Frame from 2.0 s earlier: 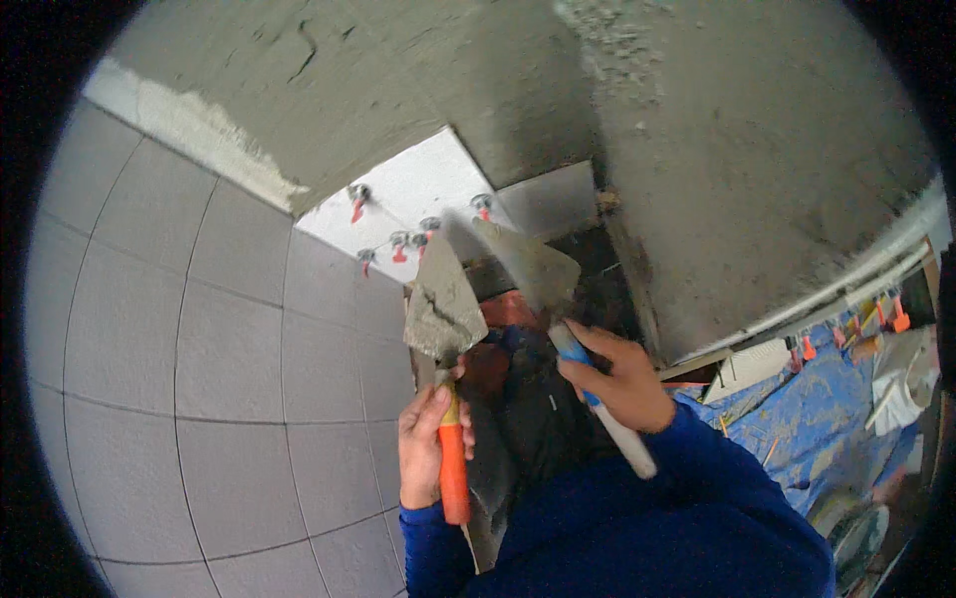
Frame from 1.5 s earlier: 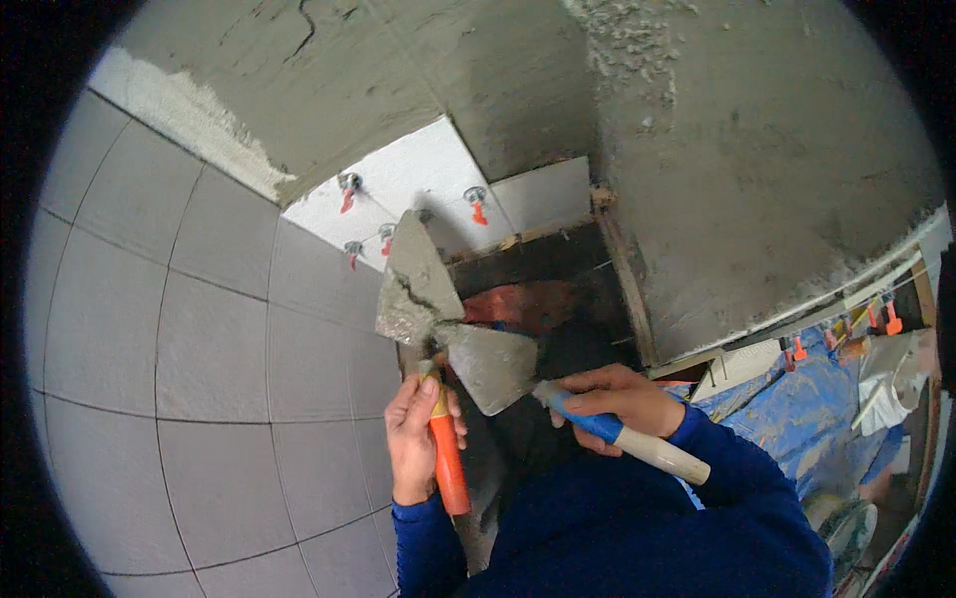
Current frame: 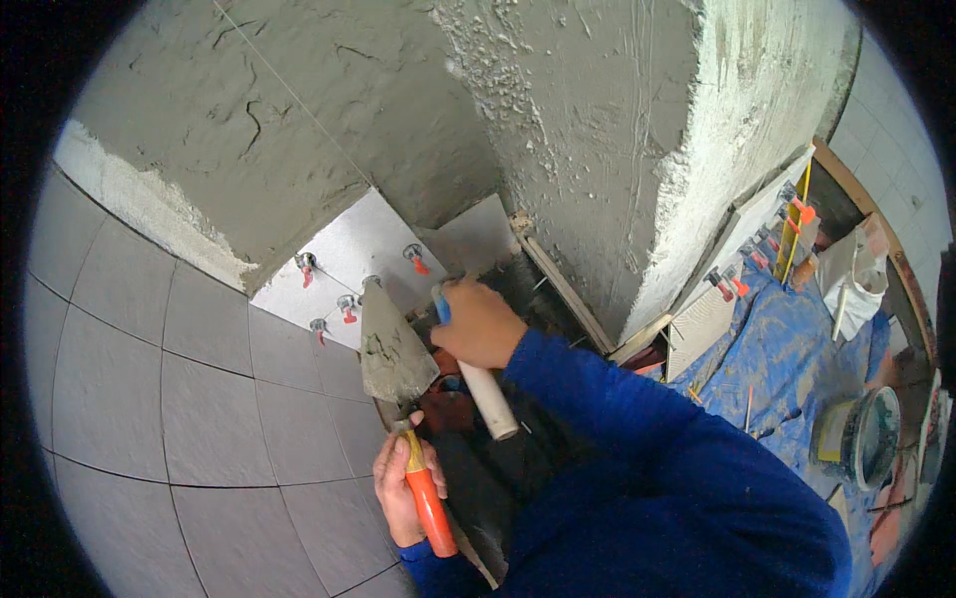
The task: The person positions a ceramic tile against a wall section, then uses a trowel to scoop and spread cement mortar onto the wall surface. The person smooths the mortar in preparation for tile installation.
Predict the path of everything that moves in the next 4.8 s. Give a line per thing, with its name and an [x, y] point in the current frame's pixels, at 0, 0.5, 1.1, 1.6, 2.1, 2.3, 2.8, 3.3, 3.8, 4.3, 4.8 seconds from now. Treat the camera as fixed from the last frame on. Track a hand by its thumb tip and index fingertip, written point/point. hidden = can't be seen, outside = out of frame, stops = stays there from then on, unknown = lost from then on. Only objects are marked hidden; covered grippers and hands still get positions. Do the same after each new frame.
pointed trowel with orange handle: [397, 374] [402, 375] [422, 361] [391, 373] [382, 377] stops
pointed trowel with blue and white handle: [439, 290] [490, 279] [459, 326] [474, 230] [438, 207] [440, 195] [445, 195] [433, 210] [450, 192] [453, 172] [450, 189]
left hand: [397, 437]/[417, 415] [401, 431]/[423, 412] [443, 412]/[447, 386] [411, 430]/[420, 405] [399, 431]/[411, 405] stops
right hand: [439, 330]/[451, 308] [515, 356]/[507, 309] [522, 366]/[493, 337] [537, 281]/[511, 249] [452, 187]/[457, 180] [453, 171]/[439, 159] [451, 162]/[446, 155] [436, 183]/[436, 174] [473, 173]/[460, 158] [467, 140]/[461, 130] [457, 159]/[451, 149]

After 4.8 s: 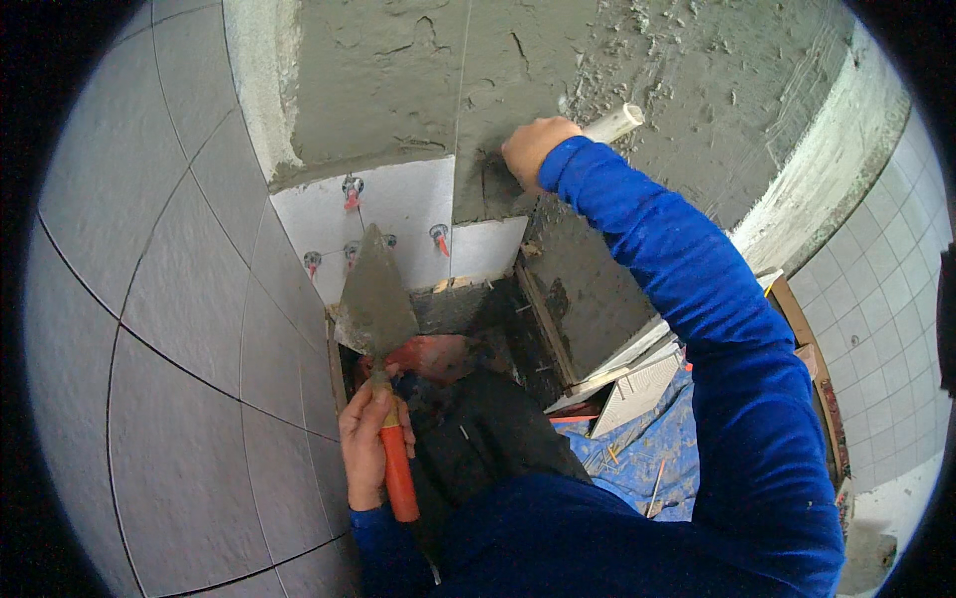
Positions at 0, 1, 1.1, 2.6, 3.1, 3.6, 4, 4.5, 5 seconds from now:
pointed trowel with orange handle: [376, 327] [372, 334] [372, 334] [411, 323] [370, 292] [399, 306] [420, 320] [427, 339] [365, 313]
pointed trowel with blue and white handle: [511, 193] [487, 204] [486, 205] [480, 290] [500, 326] [467, 303] [489, 252] [547, 332] [490, 309]
left hand: [380, 390]/[391, 371] [378, 397]/[388, 377] [377, 398]/[387, 377] [380, 361]/[414, 360] [375, 355]/[394, 338] [407, 362]/[421, 349] [387, 381]/[415, 371] [369, 400]/[416, 393] [395, 403]/[398, 367]
right hand: [533, 172]/[527, 162] [516, 193]/[512, 184] [508, 195]/[508, 189] [509, 347]/[505, 319] [530, 389]/[526, 355] [507, 356]/[500, 324] [538, 328]/[515, 314] [610, 352]/[620, 386] [529, 365]/[527, 331]

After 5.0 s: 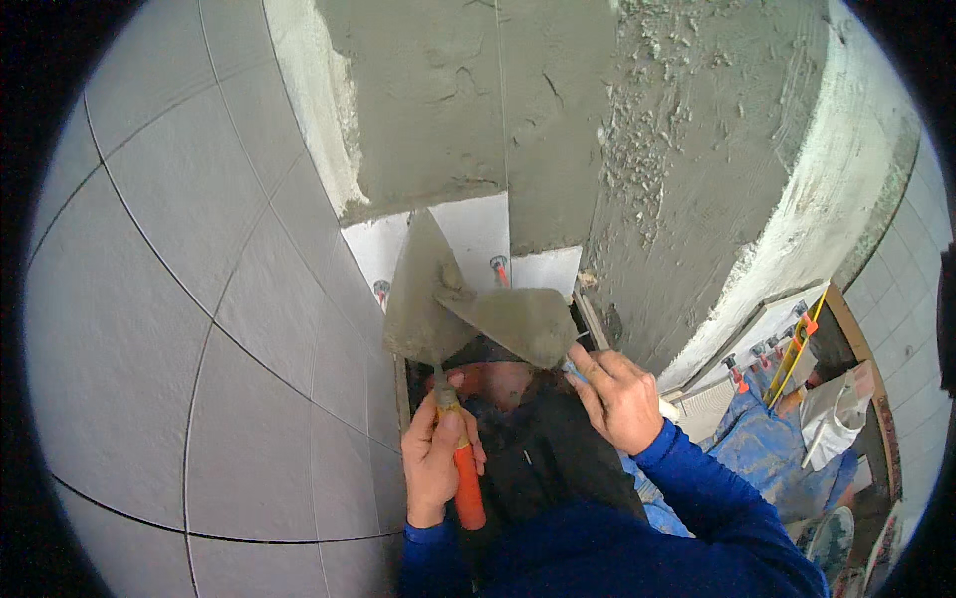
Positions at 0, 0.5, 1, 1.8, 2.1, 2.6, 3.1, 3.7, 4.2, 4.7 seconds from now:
pointed trowel with orange handle: [427, 332] [412, 333] [404, 334] [401, 332] [402, 327] [407, 331] [403, 329] [421, 349] [416, 356] [417, 358]
pointed trowel with blue and white handle: [541, 330] [568, 251] [558, 254] [548, 222] [547, 201] [560, 219] [587, 301] [563, 290] [554, 282] [544, 284]
left hand: [450, 411]/[457, 381] [432, 403]/[437, 379] [422, 402]/[428, 376] [416, 401]/[425, 378] [419, 397]/[426, 375] [422, 396]/[431, 374] [417, 400]/[423, 377] [428, 412]/[431, 393] [426, 420]/[431, 403] [429, 423]/[433, 406]
right hand: [576, 383]/[574, 350] [623, 314]/[613, 267] [595, 293]/[598, 287] [569, 219]/[564, 206] [570, 195]/[562, 181] [574, 211]/[577, 207] [577, 355]/[590, 350] [553, 337]/[563, 321] [543, 332]/[555, 311] [547, 335]/[554, 315]

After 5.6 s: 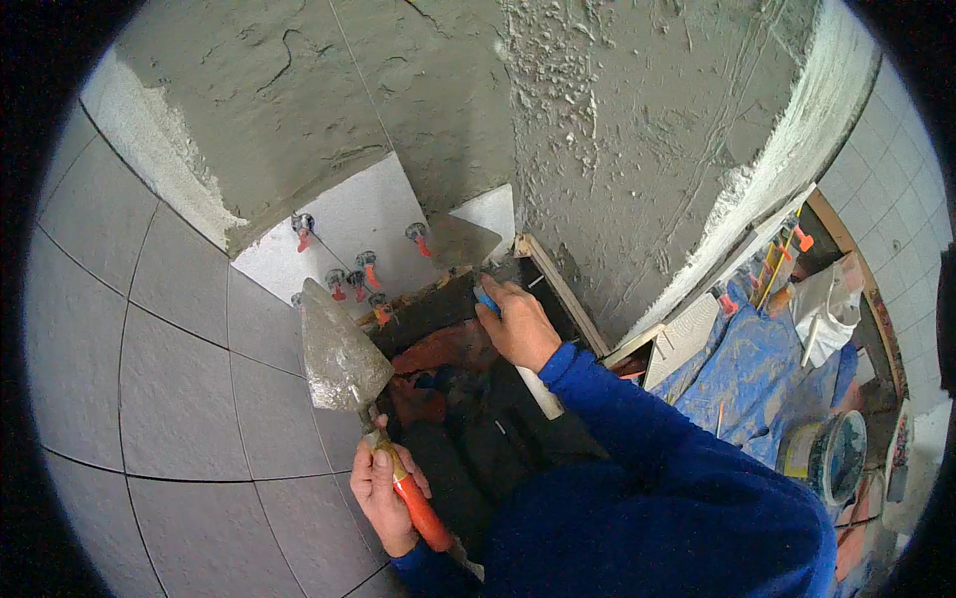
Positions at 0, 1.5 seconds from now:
pointed trowel with orange handle: [348, 378] [370, 370]
right hand: [482, 307]/[485, 277] [489, 287]/[488, 267]

